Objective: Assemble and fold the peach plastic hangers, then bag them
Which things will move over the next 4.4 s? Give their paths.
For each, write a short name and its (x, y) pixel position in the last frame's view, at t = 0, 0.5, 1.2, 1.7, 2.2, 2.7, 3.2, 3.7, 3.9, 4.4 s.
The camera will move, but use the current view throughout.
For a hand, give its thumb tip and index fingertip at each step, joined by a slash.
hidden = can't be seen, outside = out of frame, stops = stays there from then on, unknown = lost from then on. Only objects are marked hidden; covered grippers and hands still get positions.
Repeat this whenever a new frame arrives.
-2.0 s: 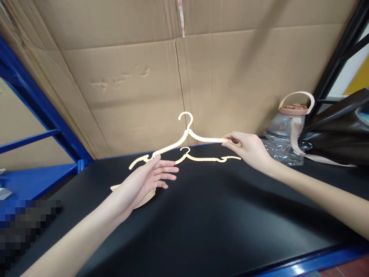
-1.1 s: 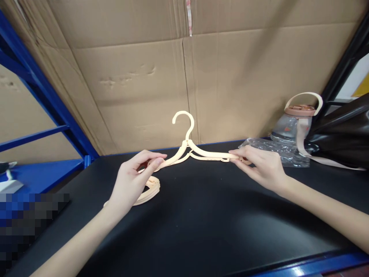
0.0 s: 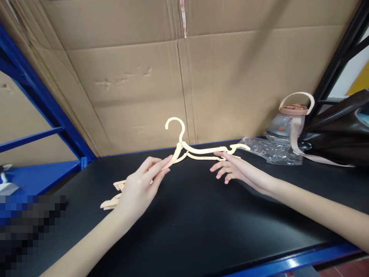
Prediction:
peach folding plastic hanger: (181, 145) (198, 161) (189, 154) (187, 154) (170, 160) (180, 142) (193, 155) (196, 169) (200, 180) (210, 218)
left hand: (166, 171)/(172, 158) (172, 181)/(182, 174) (170, 174)/(178, 164) (171, 177)/(174, 164) (172, 174)/(152, 141) (165, 168)/(157, 151) (170, 174)/(173, 172) (166, 167)/(161, 162) (169, 167)/(165, 174) (194, 193)/(193, 192)
right hand: (224, 152)/(212, 156) (229, 146)/(225, 146) (223, 155)/(215, 164) (232, 144)/(232, 150) (234, 147)/(232, 153) (239, 140)/(241, 146) (225, 161)/(221, 157) (225, 162)/(225, 164) (224, 161)/(224, 165) (215, 188)/(215, 191)

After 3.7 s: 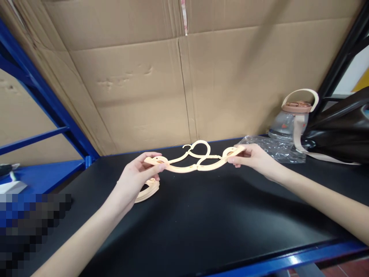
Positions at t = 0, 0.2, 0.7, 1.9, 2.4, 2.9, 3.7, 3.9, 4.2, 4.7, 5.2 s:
peach folding plastic hanger: (197, 167) (201, 177) (211, 214) (200, 177) (201, 181) (155, 159) (143, 179) (140, 184) stops
left hand: (168, 164)/(163, 159) (171, 164)/(167, 171) (196, 190)/(195, 189) (188, 184)/(174, 152) (193, 201)/(193, 164) (152, 173)/(145, 142) unknown
right hand: (227, 160)/(227, 162) (226, 158)/(225, 162) (216, 185)/(217, 189) (212, 187)/(217, 195) (213, 189)/(222, 199) (222, 164)/(219, 164) (225, 158)/(225, 161) (225, 158)/(225, 162) stops

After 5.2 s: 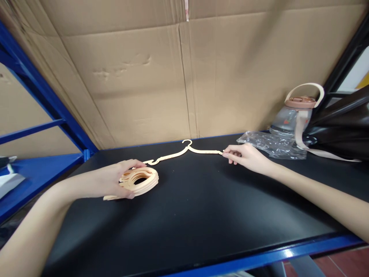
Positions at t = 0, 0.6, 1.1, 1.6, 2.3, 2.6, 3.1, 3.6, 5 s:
peach folding plastic hanger: (188, 148) (188, 148) (188, 146) (184, 142) (190, 112) (182, 124) (170, 135) (169, 130) (205, 185)
left hand: (134, 192)/(147, 169) (132, 194)/(150, 167) (131, 193)/(149, 168) (130, 191)/(149, 163) (120, 131)/(135, 142) (126, 135)/(122, 129) (153, 155)/(153, 151) (156, 157)/(160, 142) (181, 164)/(182, 168)
right hand: (224, 155)/(225, 159) (225, 154)/(221, 148) (223, 155)/(224, 153) (223, 153)/(226, 153) (226, 146)/(232, 147) (224, 151)/(229, 151) (221, 157)/(225, 156) (231, 138)/(226, 143) (224, 155)/(220, 159)

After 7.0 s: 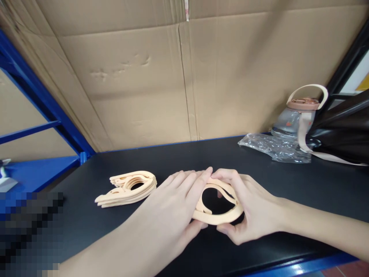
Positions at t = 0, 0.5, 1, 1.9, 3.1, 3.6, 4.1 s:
peach folding plastic hanger: (216, 202) (134, 174) (132, 182) (139, 178) (179, 152) (199, 142) (194, 142)
stack of folded peach hangers: (130, 193) (130, 193) (130, 193) (139, 189) (176, 158) (195, 148) (194, 148)
left hand: (203, 215)/(217, 177) (133, 188)/(140, 162) (133, 185)/(139, 167) (153, 175)/(152, 167) (177, 167)/(186, 150) (199, 158)/(207, 137) (178, 164)/(169, 147)
right hand: (221, 223)/(208, 178) (215, 210)/(209, 159) (215, 208)/(204, 167) (214, 206)/(200, 174) (213, 207)/(198, 181) (214, 207)/(198, 183) (210, 189)/(204, 171)

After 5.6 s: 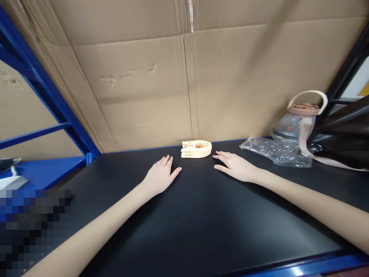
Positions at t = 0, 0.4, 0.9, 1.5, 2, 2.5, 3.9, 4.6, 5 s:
peach folding plastic hanger: (197, 145) (199, 144) (201, 140) (215, 169) (207, 176) (209, 169) (200, 141) (196, 147) (196, 147)
left hand: (179, 169)/(171, 159) (189, 152)/(188, 144) (190, 147)/(193, 144) (197, 178)/(200, 182) (194, 168)/(192, 168) (195, 192)/(197, 176) (197, 142)/(196, 142) (192, 192)/(192, 186) (202, 179)/(206, 177)
right hand: (214, 168)/(213, 157) (214, 167)/(213, 157) (220, 150)/(220, 139) (215, 167)/(212, 165) (209, 174)/(203, 169) (213, 163)/(205, 156) (198, 153)/(195, 133) (209, 144)/(205, 130) (261, 148)/(260, 148)

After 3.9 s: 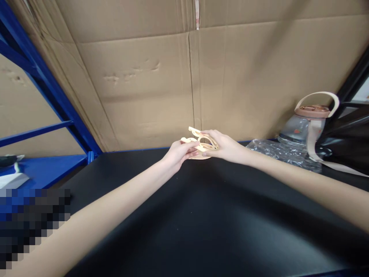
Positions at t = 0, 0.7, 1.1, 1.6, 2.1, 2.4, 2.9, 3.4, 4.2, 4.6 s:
clear plastic bag: (285, 155) (285, 155) (290, 151) (205, 170) (201, 171) (197, 177) (182, 183) (178, 204) (175, 201) (181, 202)
left hand: (201, 143)/(199, 143) (195, 195)/(195, 189) (206, 182)/(210, 180) (186, 156)/(192, 154) (179, 163)/(181, 158) (173, 155)/(158, 135) (194, 197)/(206, 199) (197, 194)/(205, 201) (221, 234)/(223, 235) (211, 220)/(226, 218)
right hand: (202, 154)/(199, 134) (213, 145)/(209, 130) (268, 150)/(266, 150) (219, 200)/(203, 188) (228, 162)/(227, 149) (222, 176)/(219, 172) (216, 205)/(207, 183) (215, 201)/(206, 190) (214, 251)/(192, 228) (213, 249)/(193, 224)

